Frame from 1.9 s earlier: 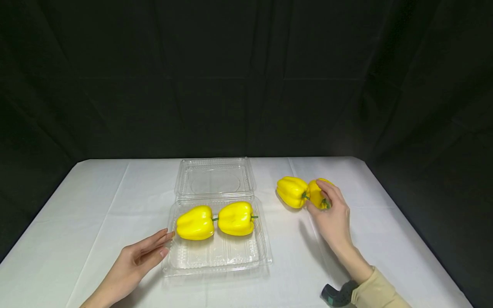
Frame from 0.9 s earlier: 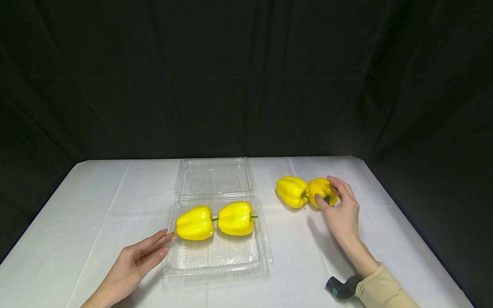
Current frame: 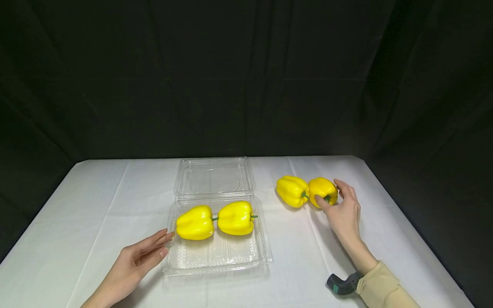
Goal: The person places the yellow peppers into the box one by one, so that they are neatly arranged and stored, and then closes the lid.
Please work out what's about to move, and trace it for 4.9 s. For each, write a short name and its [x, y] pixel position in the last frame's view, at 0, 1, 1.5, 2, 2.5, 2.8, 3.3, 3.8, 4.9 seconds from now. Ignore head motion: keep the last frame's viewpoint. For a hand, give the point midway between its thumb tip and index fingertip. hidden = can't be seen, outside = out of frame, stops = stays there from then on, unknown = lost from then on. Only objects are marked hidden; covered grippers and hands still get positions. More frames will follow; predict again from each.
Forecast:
yellow bell pepper: [322, 192] [322, 192] [323, 192] [324, 192] [324, 191] [325, 190] [325, 186] [324, 183] [312, 184]

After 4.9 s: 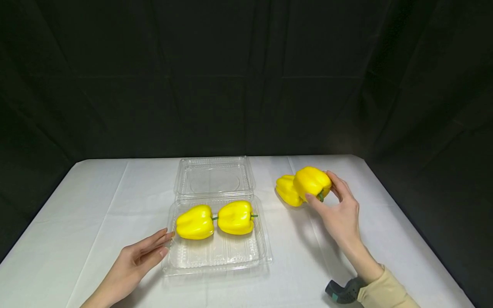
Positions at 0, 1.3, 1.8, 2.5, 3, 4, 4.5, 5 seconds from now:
yellow bell pepper: [312, 184] [294, 193] [288, 197] [275, 206] [268, 211] [253, 221] [242, 227] [235, 231]
right hand: [323, 181] [307, 189] [302, 192] [290, 202] [282, 207] [269, 215] [258, 220] [252, 224]

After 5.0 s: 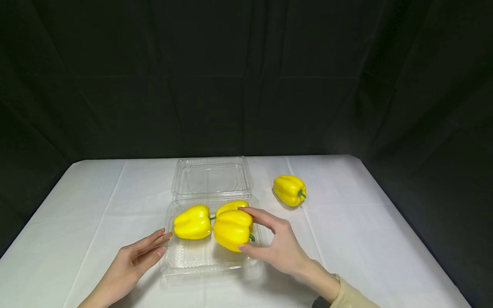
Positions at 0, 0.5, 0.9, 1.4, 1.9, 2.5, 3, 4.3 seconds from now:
yellow bell pepper: [233, 231] [221, 239] [216, 242] [210, 244] [203, 245] [203, 246] [203, 247] [199, 249]
right hand: [250, 224] [239, 232] [233, 235] [226, 237] [219, 236] [218, 240] stops

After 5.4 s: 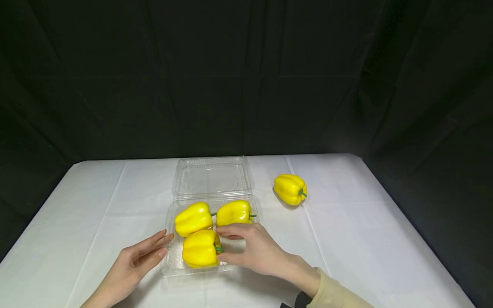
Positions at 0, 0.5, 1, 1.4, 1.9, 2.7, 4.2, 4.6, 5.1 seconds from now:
right hand: [228, 240] [234, 238] [247, 234] [253, 230] [256, 227] [267, 214] [294, 190] [299, 186] [304, 184]

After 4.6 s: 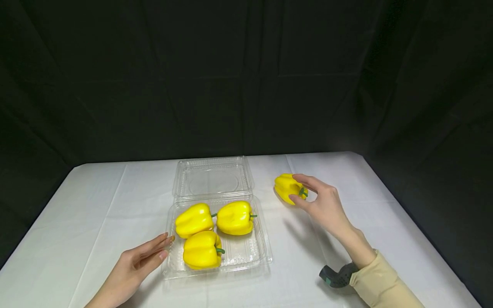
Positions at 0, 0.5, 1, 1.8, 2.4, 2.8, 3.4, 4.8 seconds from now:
right hand: [300, 186] [305, 183] [308, 183] [307, 187] [305, 187] [305, 187] [306, 188] [303, 196]

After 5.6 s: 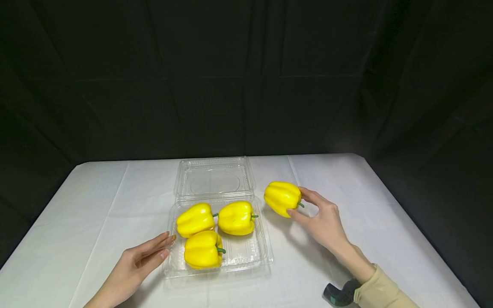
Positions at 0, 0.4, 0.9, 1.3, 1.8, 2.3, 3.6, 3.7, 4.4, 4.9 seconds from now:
yellow bell pepper: [283, 198] [281, 199] [279, 199] [278, 201] [274, 204] [267, 209] [248, 236] [245, 239] [241, 242] [239, 244]
right hand: [301, 197] [300, 198] [299, 198] [298, 198] [293, 201] [287, 207] [269, 230] [267, 232] [262, 235] [260, 237]

